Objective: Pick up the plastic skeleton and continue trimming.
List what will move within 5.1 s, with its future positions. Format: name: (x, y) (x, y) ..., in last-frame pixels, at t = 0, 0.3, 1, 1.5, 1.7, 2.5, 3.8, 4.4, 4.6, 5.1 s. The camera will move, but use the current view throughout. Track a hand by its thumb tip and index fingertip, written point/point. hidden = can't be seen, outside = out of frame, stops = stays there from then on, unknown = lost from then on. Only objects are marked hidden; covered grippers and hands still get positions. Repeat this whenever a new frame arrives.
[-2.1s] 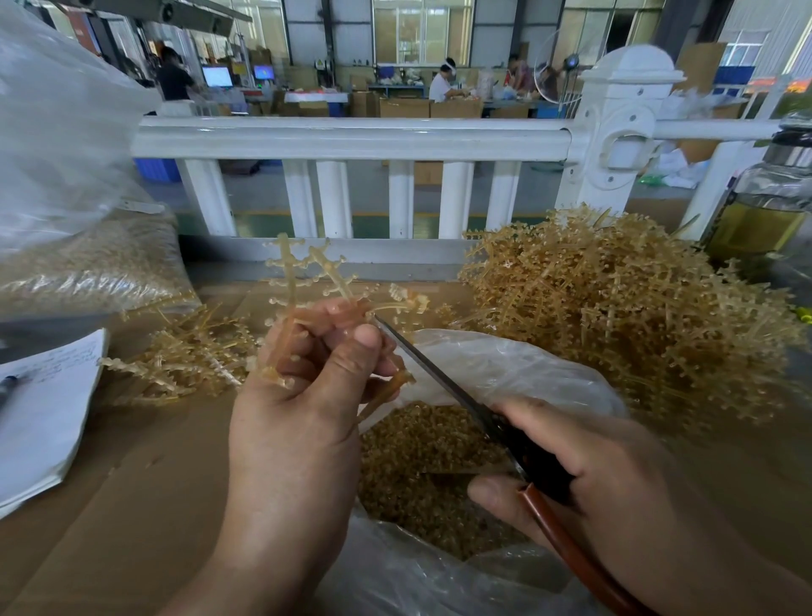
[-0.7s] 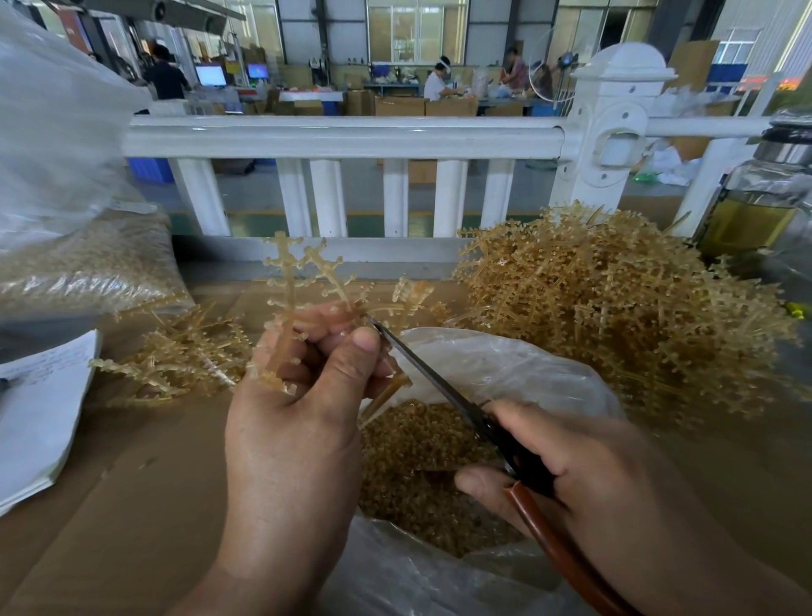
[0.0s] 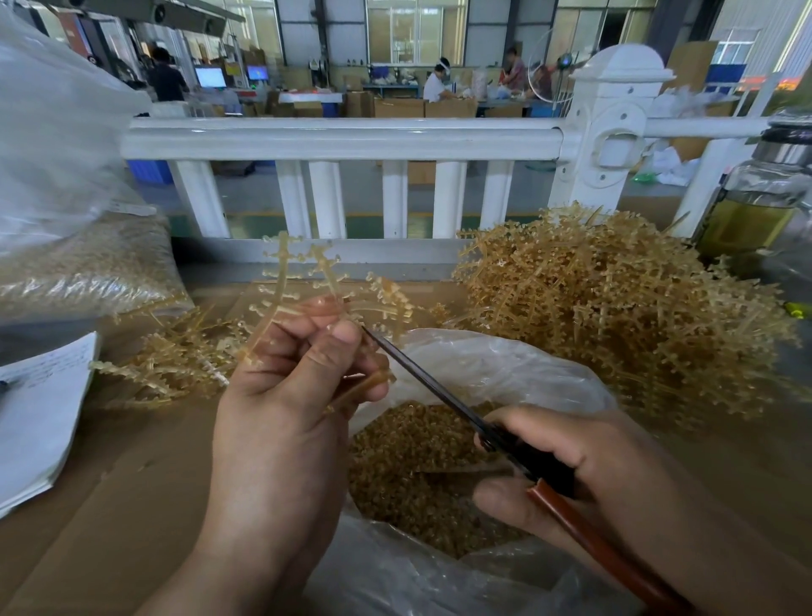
amber branched plastic skeleton: (330, 300) (334, 302) (331, 319) (333, 320) (330, 319) (333, 325) (346, 334) (352, 331) stops
scissors with red and black handles: (505, 445) (498, 442) (491, 436) stops
left hand: (357, 331)/(349, 342) (359, 332)/(354, 341) (355, 329)/(351, 332) (361, 333)/(352, 328) (354, 332)/(350, 330) (349, 322)/(370, 342) (362, 333)/(380, 349) (379, 341)/(379, 336) (372, 338)/(373, 332) (380, 340)/(377, 338)
right hand: (473, 500)/(474, 455) (453, 497)/(449, 428) (453, 478)/(463, 427) (444, 480)/(458, 436) (445, 471)/(459, 426) (440, 486)/(458, 432) (454, 474)/(475, 457) (452, 488)/(464, 430) (458, 491)/(461, 411) (456, 481)/(467, 424)

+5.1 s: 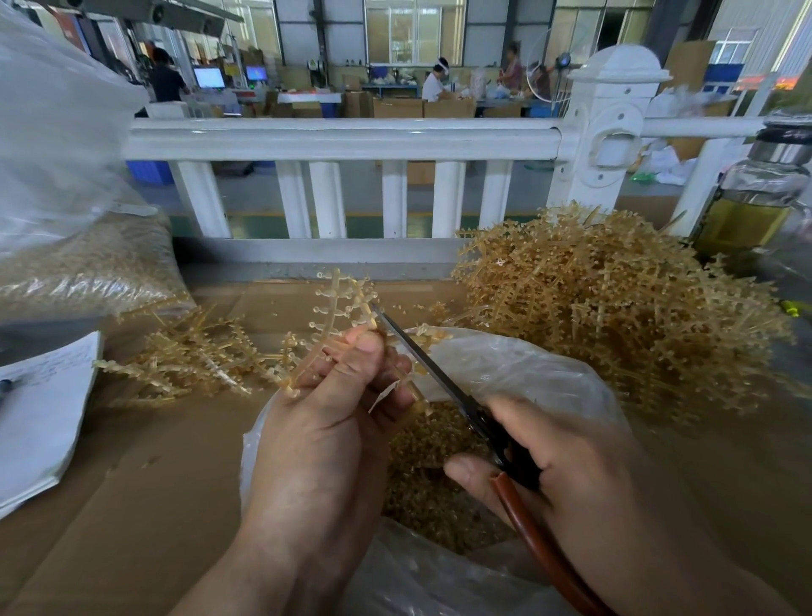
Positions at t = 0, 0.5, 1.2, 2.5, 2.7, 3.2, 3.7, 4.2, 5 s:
amber branched plastic skeleton: (358, 328) (356, 328) (359, 328) (372, 331) (371, 331) (370, 331) (368, 331) (402, 323) (396, 370)
scissors with red and black handles: (492, 432) (491, 432) (492, 426) (495, 423) (493, 424) (495, 426) (493, 423) (517, 404) (497, 432)
left hand: (383, 337)/(380, 335) (381, 338)/(381, 336) (388, 336)/(383, 341) (400, 341)/(398, 354) (396, 345)/(400, 352) (397, 344)/(399, 354) (396, 344)/(402, 356) (380, 342)/(406, 311) (368, 334)/(379, 340)
right hand: (458, 471)/(468, 418) (448, 469)/(462, 412) (456, 476)/(455, 388) (468, 467)/(459, 401) (473, 472)/(461, 405) (464, 468)/(470, 424) (469, 468)/(472, 419) (480, 445)/(504, 429) (467, 474)/(493, 450)

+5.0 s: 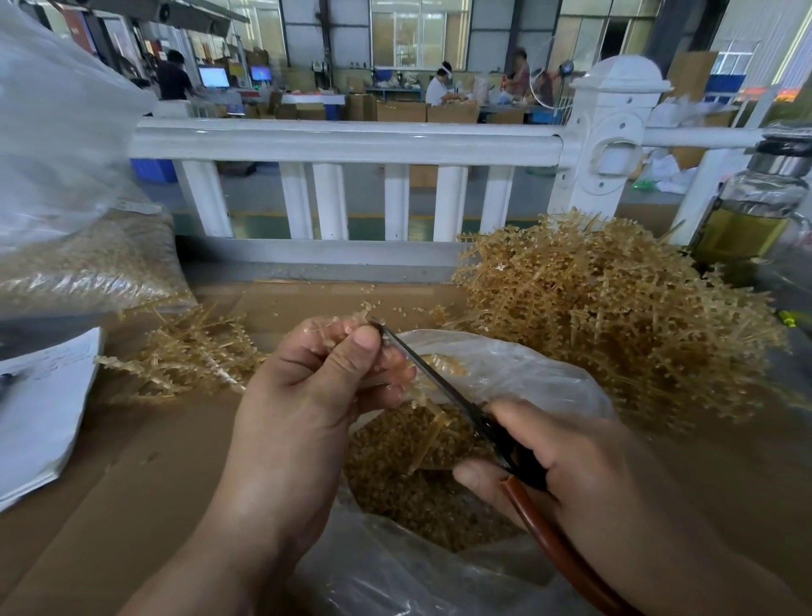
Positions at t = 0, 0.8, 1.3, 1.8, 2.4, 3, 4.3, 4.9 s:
amber branched plastic skeleton: (396, 371) (397, 372) (401, 375) (398, 375) (405, 381) (403, 381) (387, 346) (373, 333)
left hand: (368, 335)/(379, 341) (368, 332)/(382, 339) (373, 339)/(387, 342) (372, 336)/(380, 343) (376, 339)/(390, 351) (382, 341)/(394, 353) (361, 330)/(382, 346) (340, 323)/(342, 328)
right hand: (464, 476)/(491, 453) (464, 469)/(501, 458) (462, 464)/(501, 457) (460, 475)/(482, 441) (466, 471)/(479, 433) (466, 465)/(497, 455) unknown

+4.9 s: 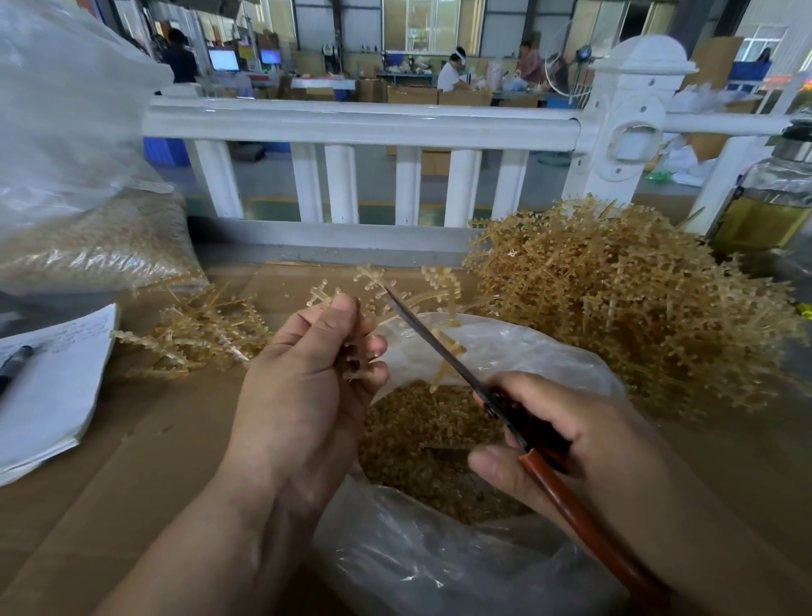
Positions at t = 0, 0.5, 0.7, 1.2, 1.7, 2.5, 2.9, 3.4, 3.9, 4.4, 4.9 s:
amber branched plastic skeleton: (386, 312) (373, 283) (362, 276) (379, 279) (368, 281) (359, 267) (357, 275) (362, 290) (374, 316) (350, 298) (322, 268)
left hand: (353, 302)/(355, 308) (350, 303)/(343, 298) (341, 294)/(335, 294) (353, 301)/(350, 297) (346, 300)/(343, 298) (334, 285)/(317, 299) (335, 292)/(322, 295) (376, 313)/(352, 305) (396, 318)/(390, 326) (394, 328)/(368, 278) (382, 310)/(334, 240)
right hand: (471, 469)/(459, 394) (488, 456)/(475, 394) (494, 466)/(473, 385) (482, 471)/(480, 399) (488, 455)/(485, 385) (483, 457)/(488, 413) (481, 461)/(493, 419) (481, 445)/(492, 419) (483, 440)/(497, 411) (483, 442)/(496, 411) (483, 458)/(479, 394)

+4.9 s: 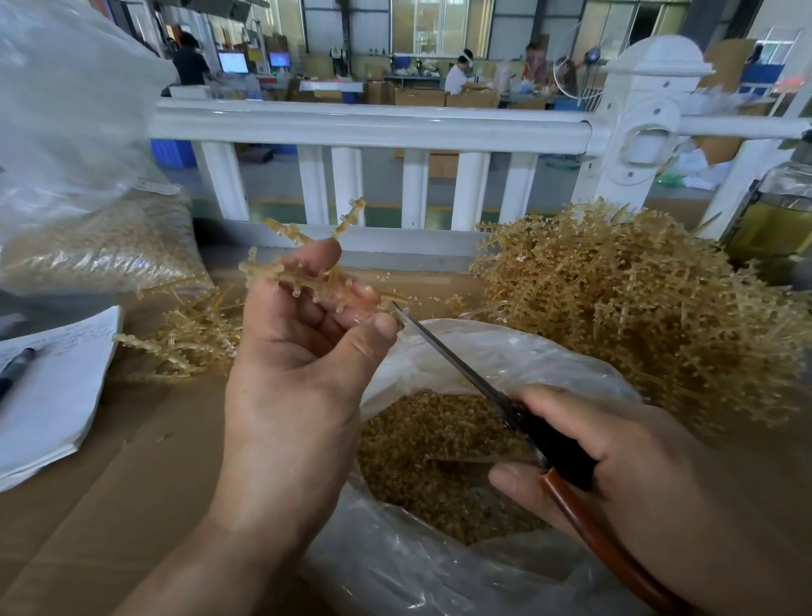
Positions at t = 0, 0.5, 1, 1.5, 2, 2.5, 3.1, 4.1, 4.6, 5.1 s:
amber branched plastic skeleton: (327, 274) (329, 276) (347, 281) (350, 285) (359, 286) (361, 284) (370, 288) (383, 296) stops
scissors with red and black handles: (527, 425) (529, 423) (533, 422) (540, 424) (542, 420) (543, 421) (541, 420) (549, 417) stops
left hand: (389, 318)/(340, 246) (394, 323)/(347, 249) (410, 340)/(371, 264) (417, 341)/(371, 268) (421, 346)/(388, 268) (395, 330)/(384, 283) (404, 335)/(391, 285) (427, 345)/(404, 301) (432, 349)/(406, 314) (438, 345)/(404, 284)
right hand: (495, 478)/(489, 407) (489, 465)/(492, 406) (494, 465)/(498, 413) (503, 461)/(512, 428) (512, 466)/(514, 417) (510, 467)/(503, 405) (512, 467)/(514, 411) (514, 464)/(511, 407) (517, 463)/(527, 420) (523, 460)/(531, 428)

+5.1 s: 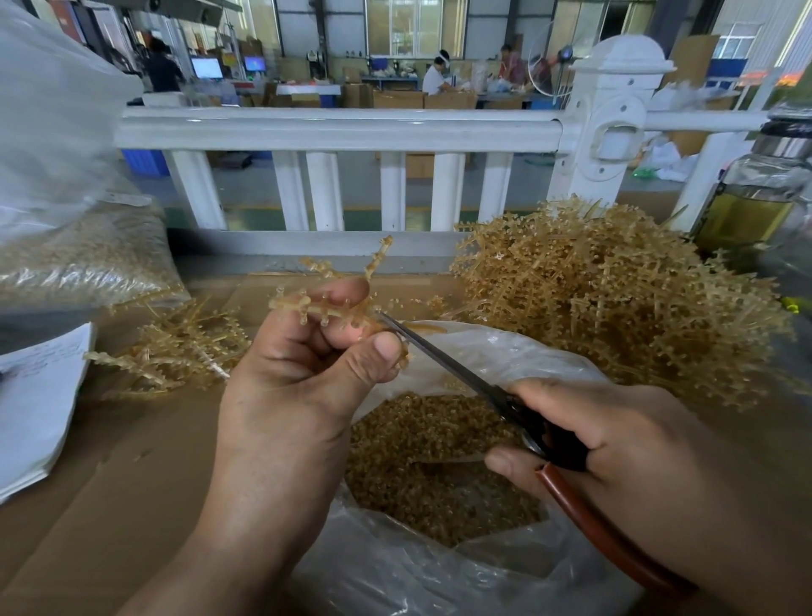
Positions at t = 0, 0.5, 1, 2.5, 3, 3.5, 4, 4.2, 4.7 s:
amber branched plastic skeleton: (353, 302) (354, 303) (347, 291) (380, 289) (381, 289) (386, 296) (396, 316) (406, 337) (395, 331)
scissors with red and black handles: (521, 417) (514, 418) (505, 420) (516, 418) (521, 420) (524, 421) (508, 423) (504, 426) (515, 412)
left hand: (408, 350)/(373, 291) (369, 336)/(363, 324) (371, 338)/(356, 282) (387, 351)/(372, 300) (385, 351)/(369, 313) (397, 356)/(364, 344) (380, 342)/(375, 342) (363, 324)/(375, 334) (391, 359)/(387, 346)
right hand: (495, 461)/(506, 427) (485, 463)/(488, 416) (474, 466)/(482, 407) (487, 461)/(488, 419) (496, 458)/(518, 439) (501, 458)/(521, 439) (476, 465)/(483, 422) (471, 464)/(485, 434) (483, 446)/(497, 418)

